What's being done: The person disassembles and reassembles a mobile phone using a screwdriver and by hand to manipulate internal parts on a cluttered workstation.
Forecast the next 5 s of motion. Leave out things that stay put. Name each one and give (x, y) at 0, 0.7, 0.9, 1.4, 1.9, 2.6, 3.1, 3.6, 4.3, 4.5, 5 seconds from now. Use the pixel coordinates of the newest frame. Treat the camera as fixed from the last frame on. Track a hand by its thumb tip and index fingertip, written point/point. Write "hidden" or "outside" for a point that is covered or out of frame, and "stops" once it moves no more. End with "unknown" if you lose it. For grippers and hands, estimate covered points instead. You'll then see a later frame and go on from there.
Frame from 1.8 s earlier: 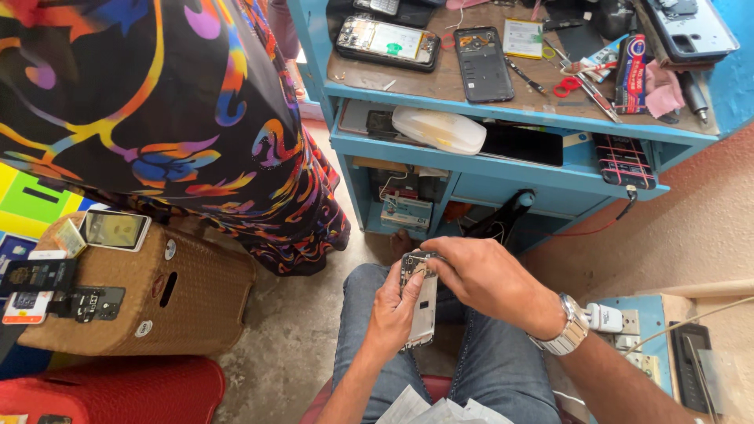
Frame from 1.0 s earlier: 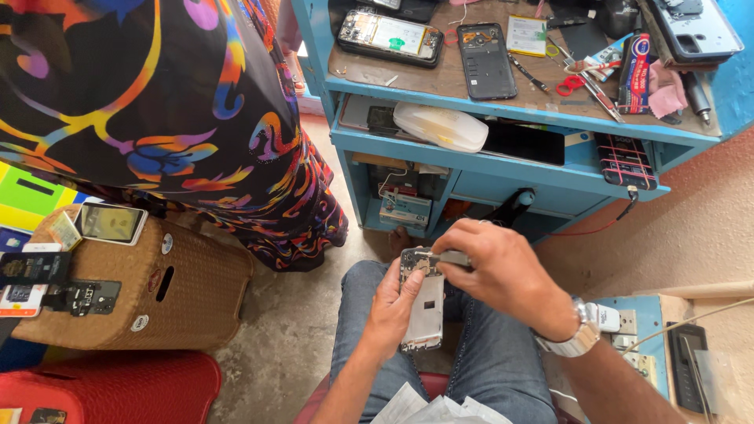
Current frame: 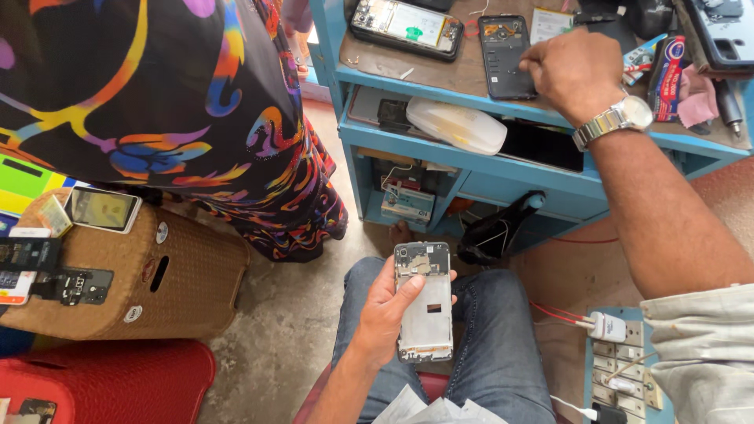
small screwdriver: (533, 153) (488, 264) (487, 265) (460, 256) (459, 254) (468, 254) (475, 255) (548, 89) hidden hidden hidden
left hand: (420, 277)/(429, 256) (421, 275)/(430, 257) (423, 275)/(430, 257) (428, 280)/(428, 255) (424, 276)/(428, 258) (422, 274)/(427, 256) (421, 273)/(428, 257) (419, 276)/(427, 256) (417, 294)/(419, 242) (416, 303)/(420, 246) (416, 306)/(416, 244)
right hand: (526, 67)/(530, 62) (473, 266)/(472, 243) (471, 269)/(471, 247) (467, 264)/(474, 259) (462, 267)/(463, 248) (462, 264)/(463, 238) (466, 267)/(469, 248) (550, 95)/(545, 84) (438, 248)/(433, 207) (420, 284)/(414, 235) (411, 289)/(413, 246)

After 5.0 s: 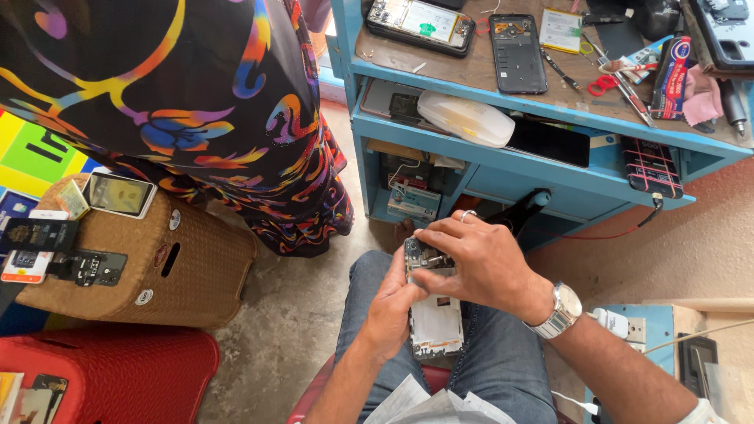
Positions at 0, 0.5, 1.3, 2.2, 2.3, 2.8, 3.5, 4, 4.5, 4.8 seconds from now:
opened phone body with silver frame: (435, 300) (435, 304) (422, 301) (422, 297) (424, 292) (432, 277) (439, 276) (417, 248) stops
small screwdriver: hidden (433, 280) hidden hidden (624, 73) (503, 242) (461, 223) (497, 295) (465, 310) (462, 306)
black and silver motherboard cover: (428, 254) (421, 259) hidden (593, 104) stops
black flex ribbon cable: (561, 71) (561, 71) (561, 71) (607, 37) (611, 35) (455, 279) (439, 280) (402, 268) (412, 265) (411, 265)
left hand: (423, 292)/(424, 234) (422, 294)/(427, 238) (408, 298)/(416, 240) (410, 290)/(415, 234) (411, 285)/(416, 229) (393, 231)/(430, 217) (403, 230)/(444, 219) (372, 225)/(394, 193) (381, 236)/(395, 195) (393, 241)/(398, 196)
right hand: (419, 274)/(422, 233) (420, 268)/(421, 242) (589, 85)/(598, 87) (589, 65)/(598, 70) (595, 62)/(599, 66) (475, 256)/(461, 254) (441, 241)/(429, 236) (461, 276)/(465, 270) (434, 293)/(429, 286) (428, 295)/(426, 287)

